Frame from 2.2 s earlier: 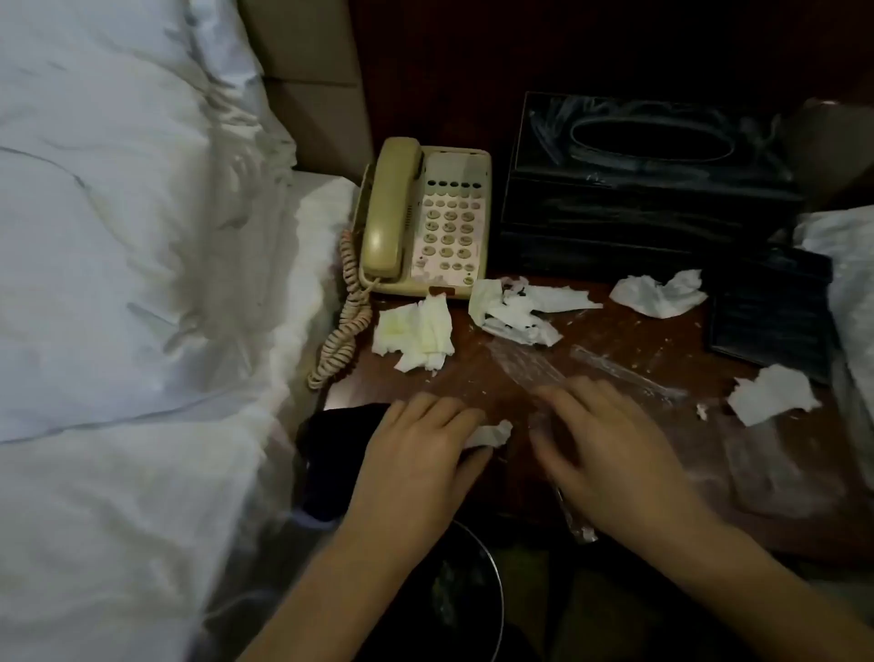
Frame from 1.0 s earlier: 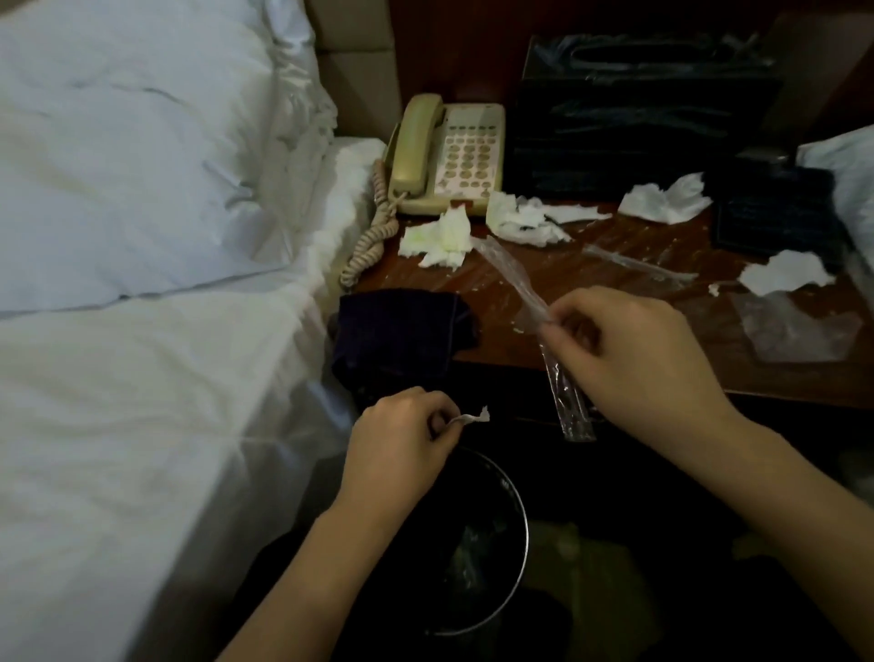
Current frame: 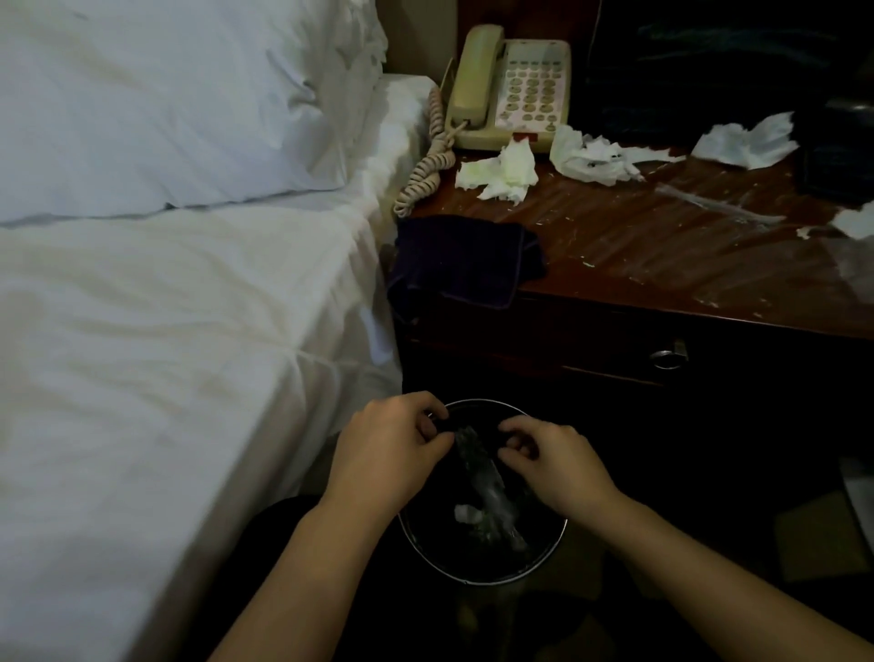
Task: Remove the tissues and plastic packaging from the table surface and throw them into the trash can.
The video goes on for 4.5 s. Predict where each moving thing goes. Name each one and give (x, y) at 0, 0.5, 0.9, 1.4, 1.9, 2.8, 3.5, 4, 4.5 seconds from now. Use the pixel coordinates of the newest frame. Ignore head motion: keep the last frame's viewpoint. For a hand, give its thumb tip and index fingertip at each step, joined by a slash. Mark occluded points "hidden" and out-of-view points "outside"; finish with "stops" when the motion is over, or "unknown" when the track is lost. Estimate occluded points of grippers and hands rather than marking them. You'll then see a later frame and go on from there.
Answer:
yellowish crumpled tissue: (500, 172) (500, 172) (516, 166) (522, 143) (543, 144) (475, 466) hidden hidden hidden
crumpled white tissue: (587, 160) (587, 160) (587, 160) (584, 163) (656, 121) (517, 458) hidden hidden hidden
long torn white tissue: (639, 154) (639, 154) (639, 154) (639, 154) (639, 154) (639, 154) (639, 154) (620, 176) (613, 194)
thin clear plastic sleeve: (718, 206) (718, 206) (718, 206) (718, 206) (718, 206) (718, 206) (718, 206) (691, 197) (667, 218)
left hand: (451, 429)/(448, 410) (544, 171)/(541, 142) (526, 174)/(515, 154) (518, 144)/(523, 132) (539, 154)/(546, 137) (454, 402)/(468, 393) (606, 188)/(610, 182) (606, 169)/(602, 165) (597, 174)/(603, 151)
right hand: (497, 450)/(493, 420) (664, 178)/(648, 161) (613, 147)/(610, 136) (598, 144)/(599, 143) (677, 88)/(667, 94) (519, 444)/(522, 443) (724, 211)/(710, 204) (709, 197)/(712, 201) (734, 143)/(744, 126)

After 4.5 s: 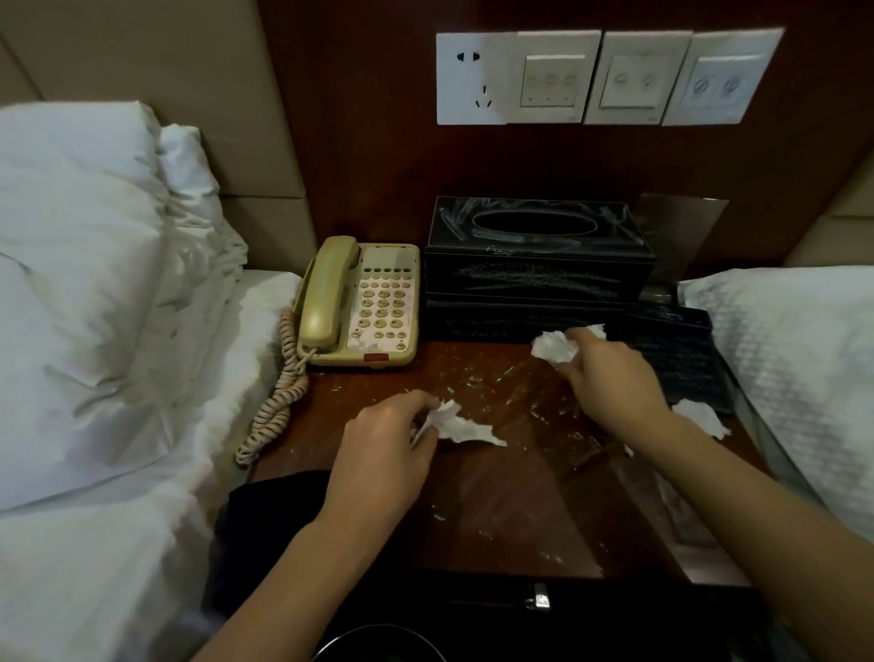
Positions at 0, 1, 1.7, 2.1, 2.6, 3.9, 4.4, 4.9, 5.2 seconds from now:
long torn white tissue: (459, 426) outside outside hidden hidden hidden hidden hidden hidden
thin clear plastic sleeve: (507, 461) (414, 641) hidden hidden hidden hidden hidden hidden hidden
wrinkled white tissue: (565, 344) (458, 640) outside outside hidden hidden hidden hidden hidden
flat white tissue piece: (701, 418) (701, 418) (701, 418) (701, 418) (701, 418) (589, 451) (542, 475) (541, 482) (483, 579)
small clear plastic bag: (701, 496) (701, 496) (701, 496) (701, 496) (701, 496) (530, 483) (449, 562) (449, 618) (409, 634)
left hand: (436, 421)/(440, 393) outside outside outside (654, 514)/(644, 480) (519, 515)/(543, 508) (437, 596)/(462, 590) (434, 644)/(457, 638) outside/(416, 659)
right hand: (560, 358)/(567, 336) outside/(447, 655) outside outside (744, 545)/(734, 529) (588, 437)/(582, 418) (557, 459)/(554, 452) (553, 469)/(563, 462) (488, 549)/(489, 541)

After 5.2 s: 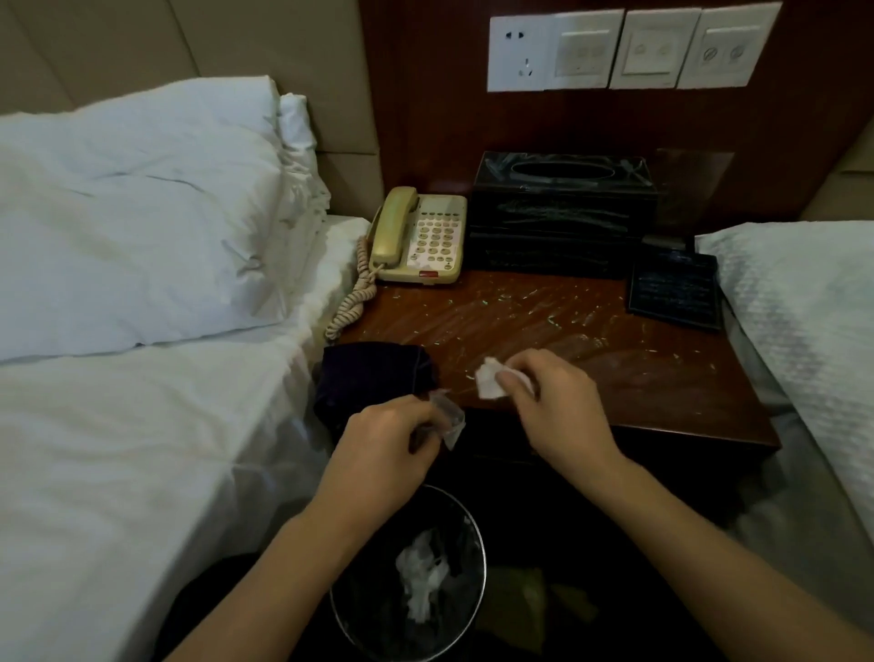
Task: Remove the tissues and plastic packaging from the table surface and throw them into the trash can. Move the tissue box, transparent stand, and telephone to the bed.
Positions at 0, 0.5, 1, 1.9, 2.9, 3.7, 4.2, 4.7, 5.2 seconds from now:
flat white tissue piece: (497, 378) (435, 547) (405, 564) hidden hidden hidden hidden hidden hidden
small clear plastic bag: (445, 418) (404, 555) hidden hidden hidden hidden hidden hidden hidden
black tissue box: (563, 213) (563, 213) (563, 213) (563, 213) (558, 212) (568, 199) (870, 241) outside outside
left hand: (434, 435)/(449, 430) (388, 549)/(397, 545) (388, 537)/(397, 515) (509, 240)/(470, 200) (491, 173)/(470, 202) (501, 151)/(474, 186) (797, 149)/(687, 192) outside outside
right hand: (503, 372)/(504, 372) (439, 537)/(436, 539) (440, 542)/(432, 502) (595, 253)/(610, 244) (643, 176)/(636, 207) (679, 151)/(656, 187) outside unknown

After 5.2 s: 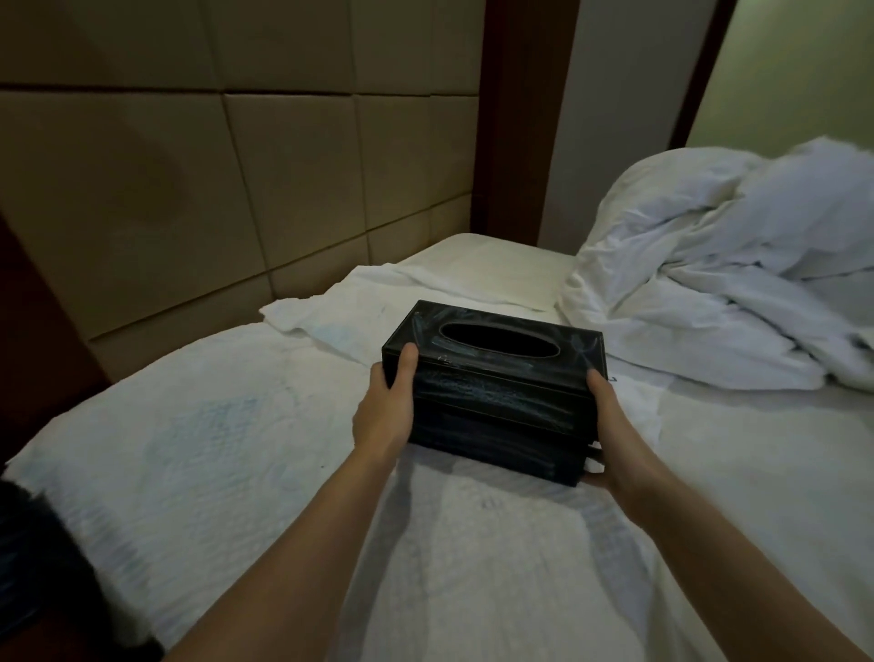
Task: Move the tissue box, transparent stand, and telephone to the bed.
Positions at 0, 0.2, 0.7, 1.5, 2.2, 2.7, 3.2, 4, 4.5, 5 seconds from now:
black tissue box: (496, 389) (497, 390) (441, 387) stops
transparent acrylic stand: outside outside outside outside outside outside (173, 364) (267, 337) stops
black notepad holder: (27, 560) (27, 560) (27, 560) outside outside (242, 455) (333, 387) stops
left hand: (408, 340)/(394, 356) (406, 361)/(389, 373) outside outside outside outside (159, 404)/(168, 398) (246, 390)/(248, 386) outside unknown
right hand: (587, 368)/(562, 389) (592, 376)/(572, 393) (136, 628)/(120, 618) (1, 603)/(47, 567) (16, 581)/(33, 577) (270, 492)/(270, 514) (337, 422)/(350, 416) (329, 436)/(339, 410) (7, 658)/outside outside

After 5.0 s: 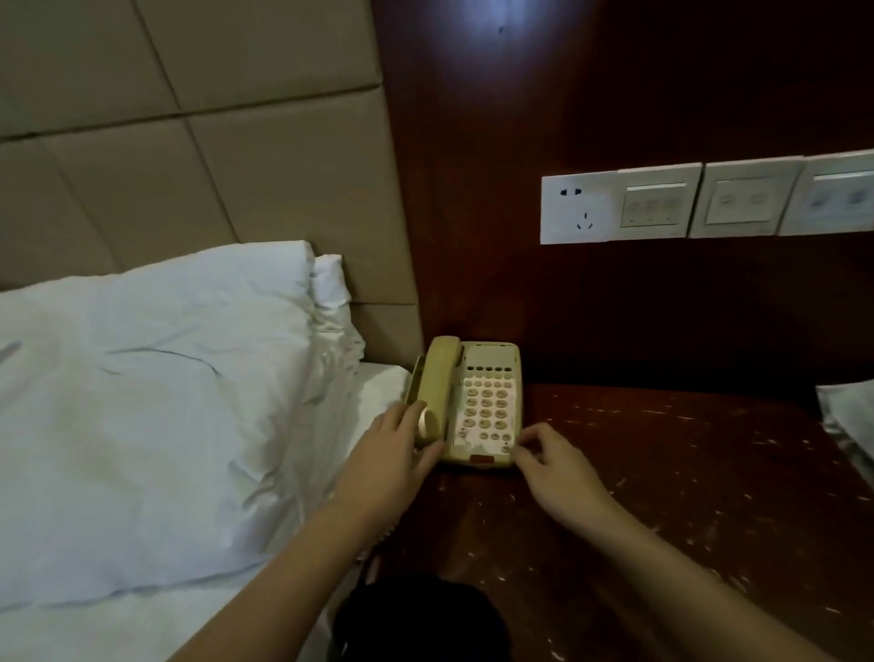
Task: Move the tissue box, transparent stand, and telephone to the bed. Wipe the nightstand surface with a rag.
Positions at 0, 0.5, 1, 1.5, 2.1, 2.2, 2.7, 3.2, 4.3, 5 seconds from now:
beige corded telephone: (467, 403) (465, 399) (494, 368) (702, 365) outside outside outside outside stops
dark navy rag: (421, 621) (421, 621) hidden hidden hidden hidden hidden hidden (435, 650) (546, 637)
left hand: (443, 439)/(426, 400) (444, 396)/(415, 396) (475, 361)/(452, 373) (742, 361)/(658, 374) outside outside outside outside (422, 614)/(412, 564) (505, 593)/(538, 579)
right hand: (512, 440)/(514, 431) (515, 409)/(509, 436) (558, 381)/(533, 393) (848, 391)/(795, 405) outside outside outside outside (458, 605)/(458, 595) (593, 559)/(562, 564)

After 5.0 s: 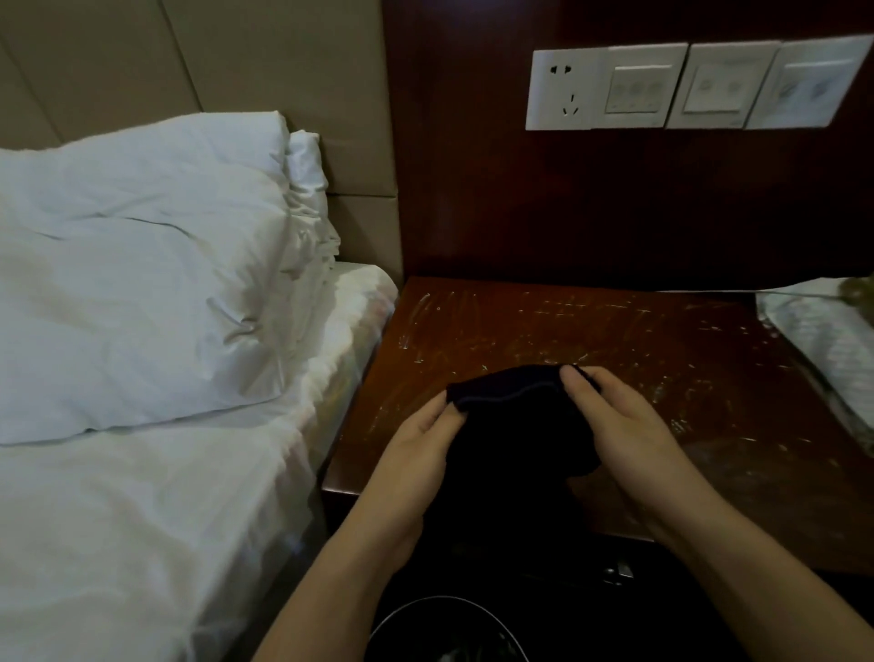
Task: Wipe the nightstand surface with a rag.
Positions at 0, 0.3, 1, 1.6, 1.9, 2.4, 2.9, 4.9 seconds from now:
dark navy rag: (516, 430) (531, 445) (524, 433) (521, 398) (498, 433) (441, 425) (428, 414) (450, 326)
left hand: (481, 399)/(510, 391) (490, 377)/(518, 395) (485, 425)/(475, 370) (386, 402)/(390, 369) (369, 400)/(362, 376) (346, 397)/(361, 382) (338, 382)/(361, 382) (383, 300)/(388, 303)
right hand: (562, 367)/(533, 379) (539, 438)/(528, 427) (496, 450)/(489, 401) (442, 402)/(473, 353) (408, 451)/(445, 383) (351, 444)/(379, 411) (347, 424)/(369, 374) (397, 313)/(414, 289)

